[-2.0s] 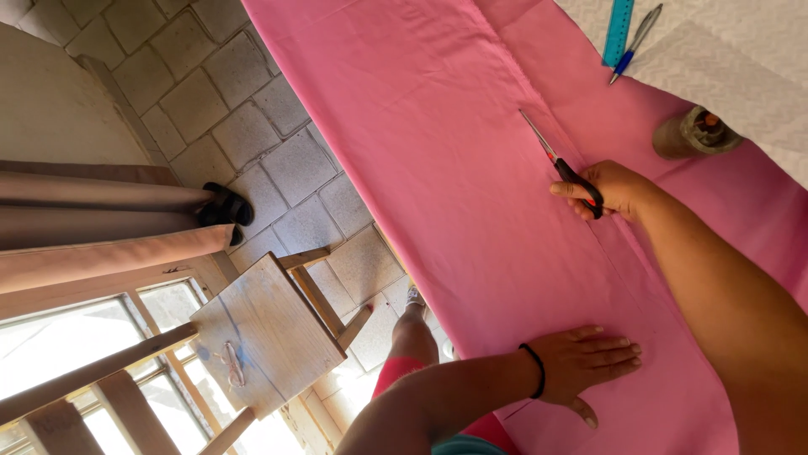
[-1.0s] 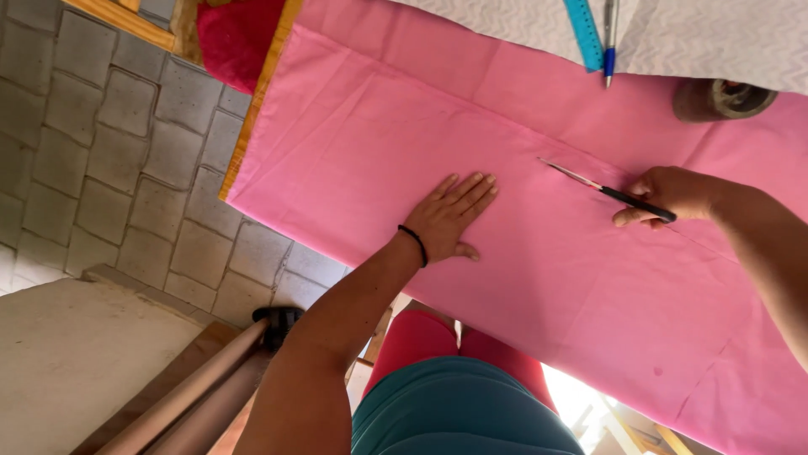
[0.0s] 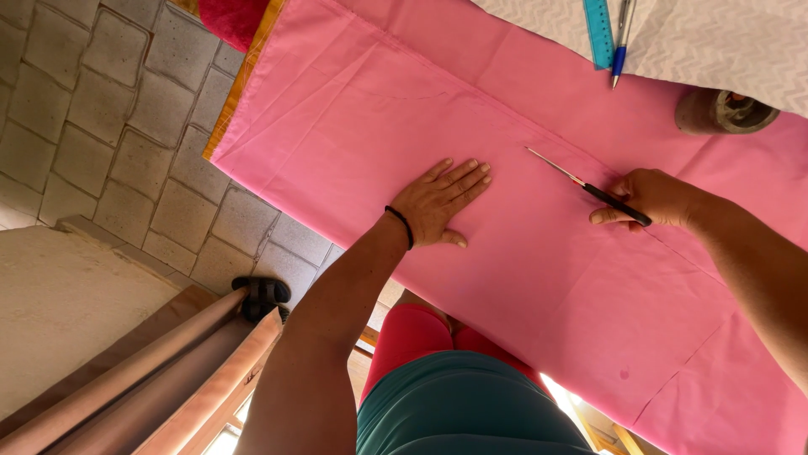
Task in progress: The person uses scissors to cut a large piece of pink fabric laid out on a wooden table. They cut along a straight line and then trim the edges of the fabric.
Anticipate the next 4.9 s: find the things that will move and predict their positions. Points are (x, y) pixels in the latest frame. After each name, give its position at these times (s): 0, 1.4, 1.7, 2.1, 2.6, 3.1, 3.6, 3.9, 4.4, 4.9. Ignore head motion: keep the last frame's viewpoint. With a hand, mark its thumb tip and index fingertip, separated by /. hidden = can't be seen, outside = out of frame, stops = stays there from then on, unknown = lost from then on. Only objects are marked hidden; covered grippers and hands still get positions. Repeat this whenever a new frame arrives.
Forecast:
black-handled scissors: (591, 188) (580, 177) (576, 174) (573, 170) (566, 168) (558, 163) (551, 157) (545, 153) (539, 147) (532, 144)
right hand: (591, 223)/(626, 216) (583, 211)/(617, 206) (577, 208)/(612, 205) (575, 203)/(608, 201) (567, 198)/(600, 198) (560, 195)/(593, 196) (551, 191)/(583, 190) (547, 186)/(573, 183) (543, 179)/(571, 181) (536, 176)/(567, 177)

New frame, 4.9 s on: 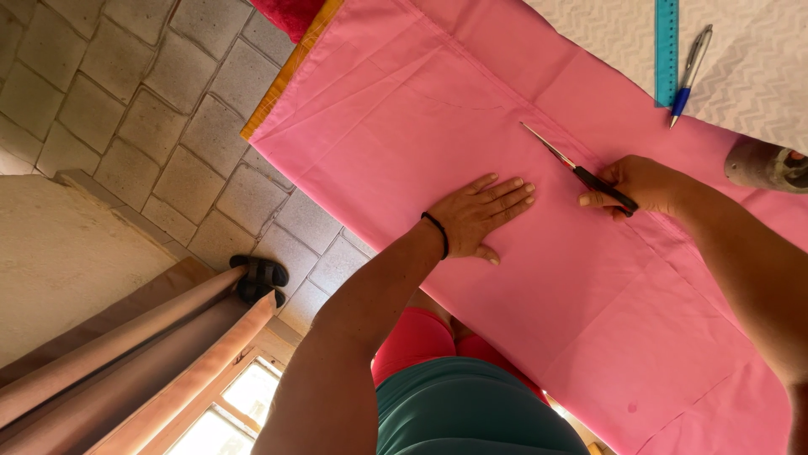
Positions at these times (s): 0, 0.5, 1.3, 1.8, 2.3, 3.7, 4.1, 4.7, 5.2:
black-handled scissors: (581, 172) (579, 167) (576, 164) (574, 165) (572, 165) (563, 153) (563, 154) (558, 152) (554, 147)
right hand: (580, 204)/(612, 210) (574, 197)/(611, 204) (572, 196)/(609, 200) (570, 196)/(604, 203) (568, 196)/(607, 200) (559, 186)/(594, 190) (559, 187)/(594, 191) (555, 183)/(588, 193) (551, 178)/(578, 186)

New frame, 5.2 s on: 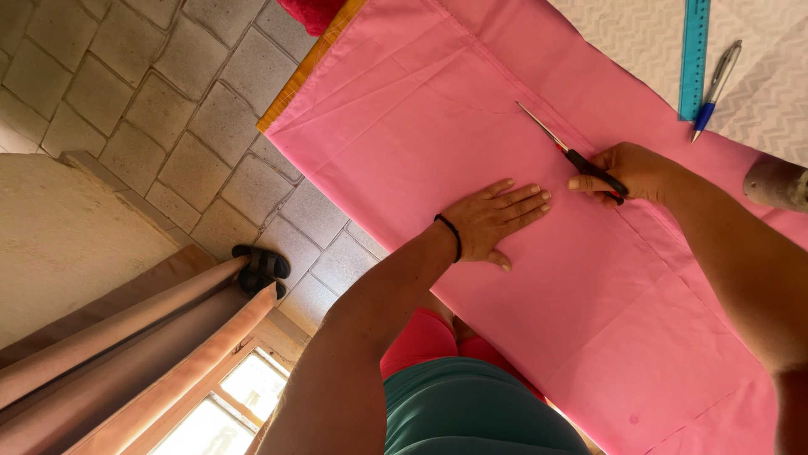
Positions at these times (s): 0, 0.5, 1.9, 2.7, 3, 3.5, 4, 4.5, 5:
black-handled scissors: (572, 155) (568, 152) (594, 117) (585, 113) (583, 116) (580, 121) (569, 131) (557, 135) (556, 135)
right hand: (567, 187)/(594, 197) (559, 182)/(586, 193) (598, 157)/(637, 137) (604, 142)/(636, 116) (605, 147)/(632, 124) (598, 150)/(628, 131) (583, 162)/(618, 145) (567, 169)/(599, 153) (562, 170)/(597, 157)

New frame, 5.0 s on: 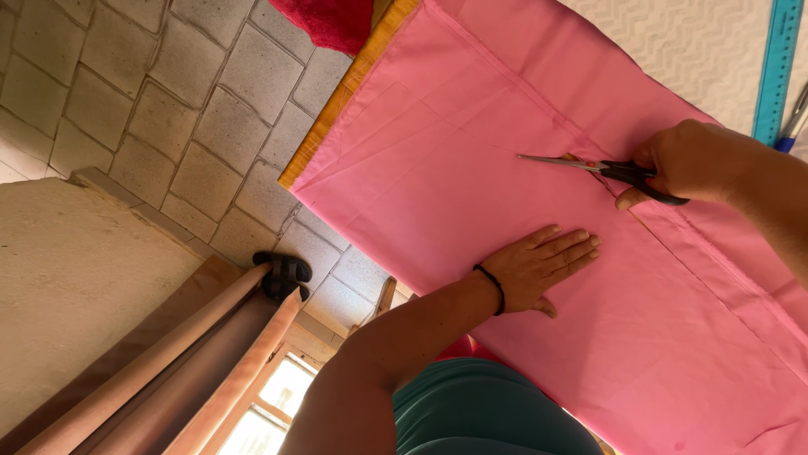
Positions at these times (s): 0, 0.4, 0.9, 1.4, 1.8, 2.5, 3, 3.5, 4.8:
black-handled scissors: (606, 168) (596, 170) (584, 171) (575, 170) (573, 170) (555, 169) (550, 169) (540, 166) (535, 163)
right hand: (614, 209)/(653, 191) (602, 208)/(642, 199) (589, 211)/(635, 201) (580, 210)/(628, 199) (576, 209)/(628, 199) (554, 209)/(601, 200) (549, 211)/(607, 192) (540, 207)/(595, 187) (537, 203)/(580, 195)

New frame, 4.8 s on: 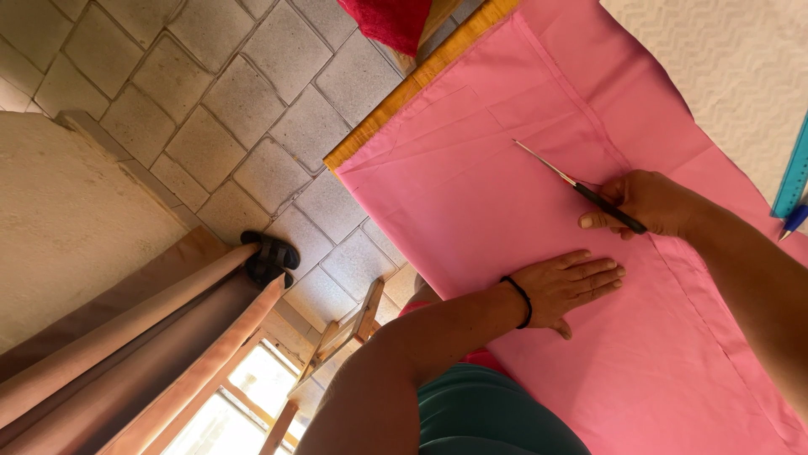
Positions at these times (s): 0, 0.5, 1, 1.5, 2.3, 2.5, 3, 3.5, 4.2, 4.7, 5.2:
black-handled scissors: (581, 188) (576, 190) (568, 184) (562, 176) (550, 170) (543, 163) (540, 159) (535, 153) (527, 142) (520, 136) (519, 137)
right hand: (577, 227)/(620, 225) (571, 227)/(610, 227) (562, 220)/(600, 224) (558, 215)/(595, 219) (544, 206)/(577, 216) (536, 201)/(569, 212) (533, 196)/(565, 208) (526, 189)/(557, 201) (515, 177)/(546, 187) (506, 172)/(540, 181) (507, 173)/(542, 183)

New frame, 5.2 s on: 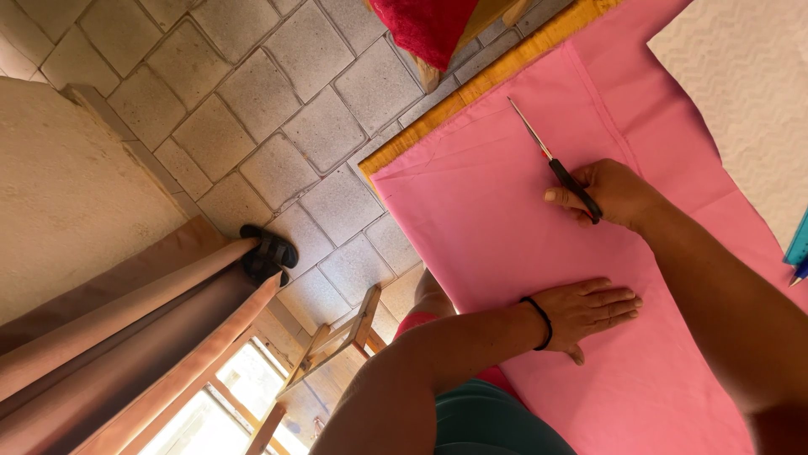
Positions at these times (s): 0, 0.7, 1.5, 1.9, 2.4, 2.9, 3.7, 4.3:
black-handled scissors: (554, 164) (557, 169) (459, 358) (344, 282) (341, 257) (333, 238) (346, 236) (354, 227)
left hand: (578, 360)/(634, 313) (583, 367)/(636, 316) (382, 199)/(370, 206) (368, 166)/(362, 167) (374, 191)/(372, 187) (383, 186)/(377, 191) (386, 196)/(377, 197) (385, 194)/(378, 197)
right hand: (539, 198)/(571, 210) (540, 201)/(574, 212) (438, 384)/(444, 391) (311, 288)/(315, 305) (309, 253)/(309, 265) (299, 238)/(303, 249) (316, 233)/(311, 244) (327, 222)/(322, 231)

